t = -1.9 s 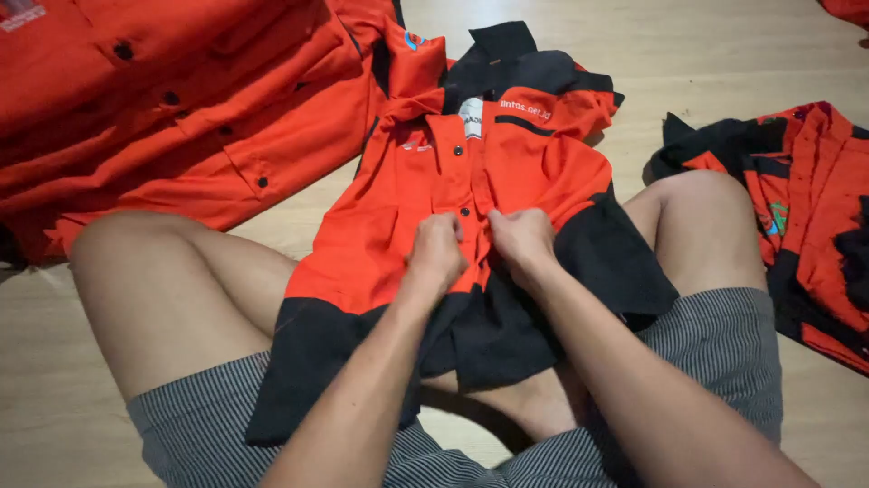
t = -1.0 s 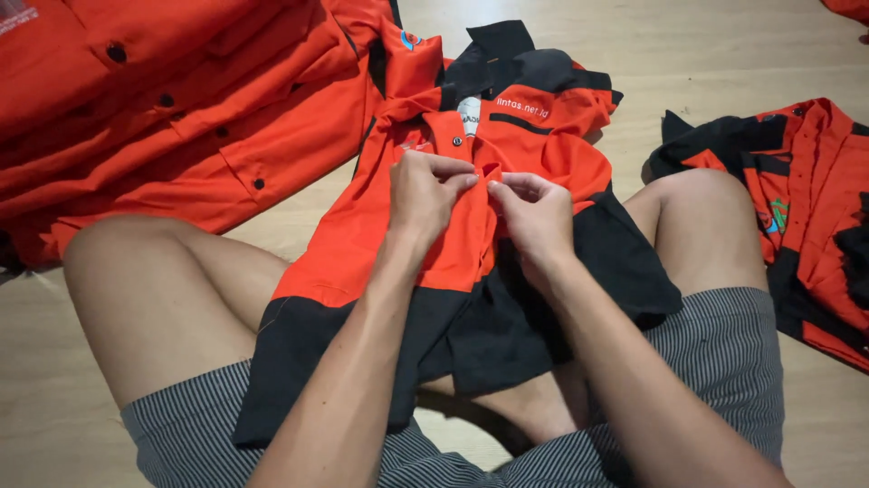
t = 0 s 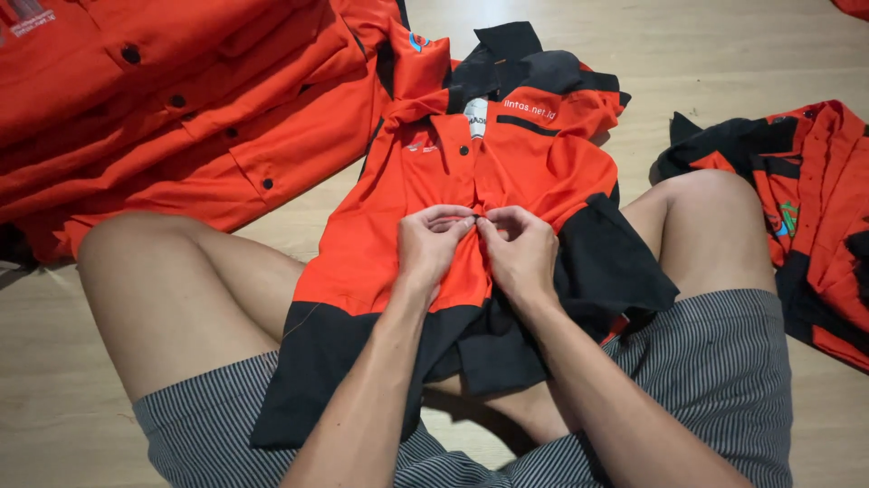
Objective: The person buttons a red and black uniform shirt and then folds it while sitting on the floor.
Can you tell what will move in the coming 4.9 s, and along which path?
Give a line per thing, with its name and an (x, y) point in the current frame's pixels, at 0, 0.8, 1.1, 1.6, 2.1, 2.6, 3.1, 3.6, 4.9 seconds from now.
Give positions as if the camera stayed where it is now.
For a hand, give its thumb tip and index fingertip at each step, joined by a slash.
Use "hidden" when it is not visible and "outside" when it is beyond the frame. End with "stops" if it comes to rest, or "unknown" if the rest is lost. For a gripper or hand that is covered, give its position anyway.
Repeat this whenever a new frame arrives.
red and black uniform shirt: (477, 232) (472, 233) (473, 233) (475, 233) (479, 232) (473, 236) (473, 237) (475, 234) (482, 249)
left hand: (475, 224)/(473, 208) (471, 228)/(469, 217) (475, 225)/(471, 214) (475, 220)/(472, 210) (485, 218)/(475, 215) (473, 227)/(471, 228) (470, 226)/(471, 224) (473, 220)/(474, 218) (450, 239)/(448, 225)
right hand: (482, 224)/(486, 216) (478, 227)/(475, 218) (480, 216)/(474, 215) (476, 225)/(481, 214) (477, 221)/(481, 223) (477, 235)/(477, 229) (470, 237)/(479, 231) (481, 230)/(478, 227) (474, 217)/(506, 196)

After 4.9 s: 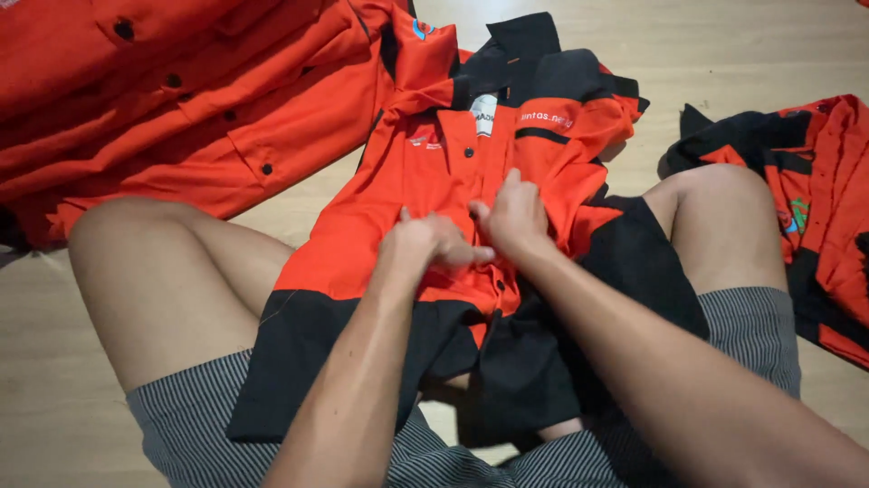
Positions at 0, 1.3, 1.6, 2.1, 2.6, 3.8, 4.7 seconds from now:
left hand: (450, 231)/(447, 216) (473, 211)/(479, 202) (476, 206)/(478, 199) (475, 188)/(464, 180) (483, 189)/(475, 184) (478, 188)/(472, 185) (481, 194)/(484, 197)
right hand: (474, 208)/(508, 187) (472, 189)/(491, 184) (487, 191)/(491, 189) (491, 194)/(491, 187) (487, 195)/(489, 183) (487, 200)/(486, 186) (482, 208)/(492, 203)

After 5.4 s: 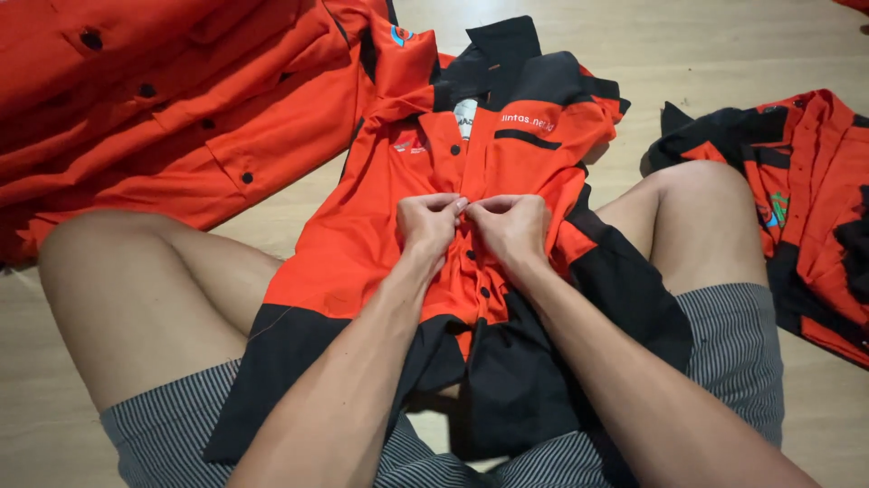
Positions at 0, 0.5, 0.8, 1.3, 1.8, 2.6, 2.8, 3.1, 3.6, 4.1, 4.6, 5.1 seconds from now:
red and black uniform shirt: (470, 244) (468, 242) (465, 242) (466, 243) (470, 242) (465, 261) stops
left hand: (464, 201)/(459, 193) (468, 191)/(471, 186) (463, 194)/(455, 185) (460, 202)/(458, 191) (463, 197)/(459, 192) (455, 184)/(453, 180) (465, 206)/(460, 197) (460, 200)/(465, 196) (467, 173)/(465, 169) (464, 183)/(464, 178) stops
right hand: (473, 208)/(471, 206) (477, 195)/(473, 195) (459, 201)/(463, 194) (465, 207)/(466, 201) (477, 196)/(475, 194) (479, 195)/(511, 174) (483, 211)/(504, 205) (486, 214)/(500, 207) (479, 195)/(478, 179) (469, 187)/(474, 180) (473, 191)/(479, 183) (475, 200)/(478, 188)

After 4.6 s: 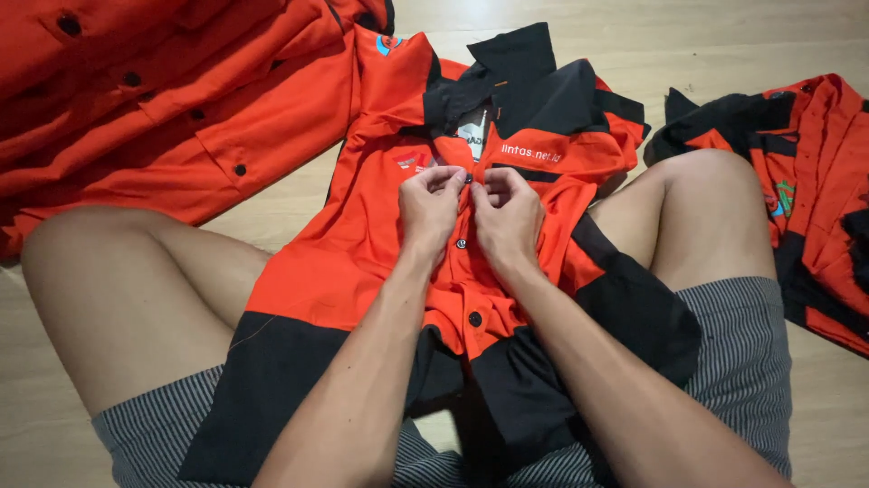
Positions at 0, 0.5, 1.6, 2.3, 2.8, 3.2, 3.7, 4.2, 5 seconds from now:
right hand: (473, 185)/(479, 176) (475, 193)/(478, 181) (465, 184)/(475, 174) (456, 190)/(475, 183) (461, 190)/(463, 180) (465, 189)/(465, 182) (466, 190)/(465, 184) (475, 191)/(471, 191) (475, 189)/(473, 192)

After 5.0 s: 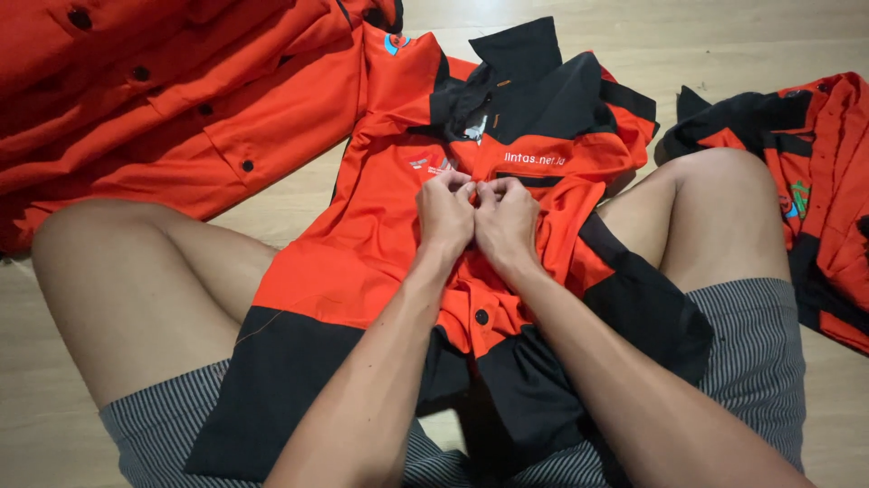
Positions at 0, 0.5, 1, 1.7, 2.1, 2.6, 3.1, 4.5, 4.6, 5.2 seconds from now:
left hand: (470, 187)/(473, 180) (476, 184)/(475, 178) (448, 209)/(430, 187) (461, 170)/(452, 164) (452, 163)/(457, 160) (493, 125)/(488, 121) (478, 151)/(478, 140) (474, 167)/(473, 160) stops
right hand: (484, 185)/(482, 189) (478, 183)/(472, 186) (483, 245)/(492, 211) (498, 169)/(508, 166) (508, 163)/(502, 156) (516, 134)/(510, 136) (489, 159)/(498, 150) (478, 171)/(481, 163) stops

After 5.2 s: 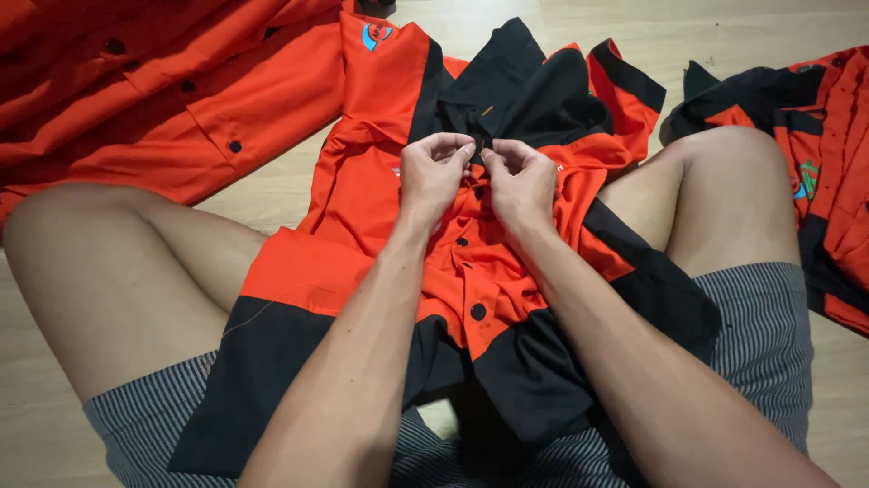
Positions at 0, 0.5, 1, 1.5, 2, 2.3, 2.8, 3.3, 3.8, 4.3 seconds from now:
left hand: (473, 148)/(473, 139) (474, 151)/(473, 143) (469, 153)/(468, 145) (474, 149)/(470, 138) (474, 144)/(473, 136) (471, 150)/(469, 142) (479, 145)/(472, 138) (472, 148)/(468, 139) (476, 143)/(476, 140) (476, 157)/(420, 122)
right hand: (483, 153)/(485, 144) (483, 157)/(486, 147) (478, 157)/(471, 150) (484, 143)/(482, 133) (481, 149)/(481, 139) (478, 153)/(478, 143) (477, 159)/(477, 149) (479, 154)/(480, 146) (484, 151)/(487, 147) (477, 95)/(466, 82)

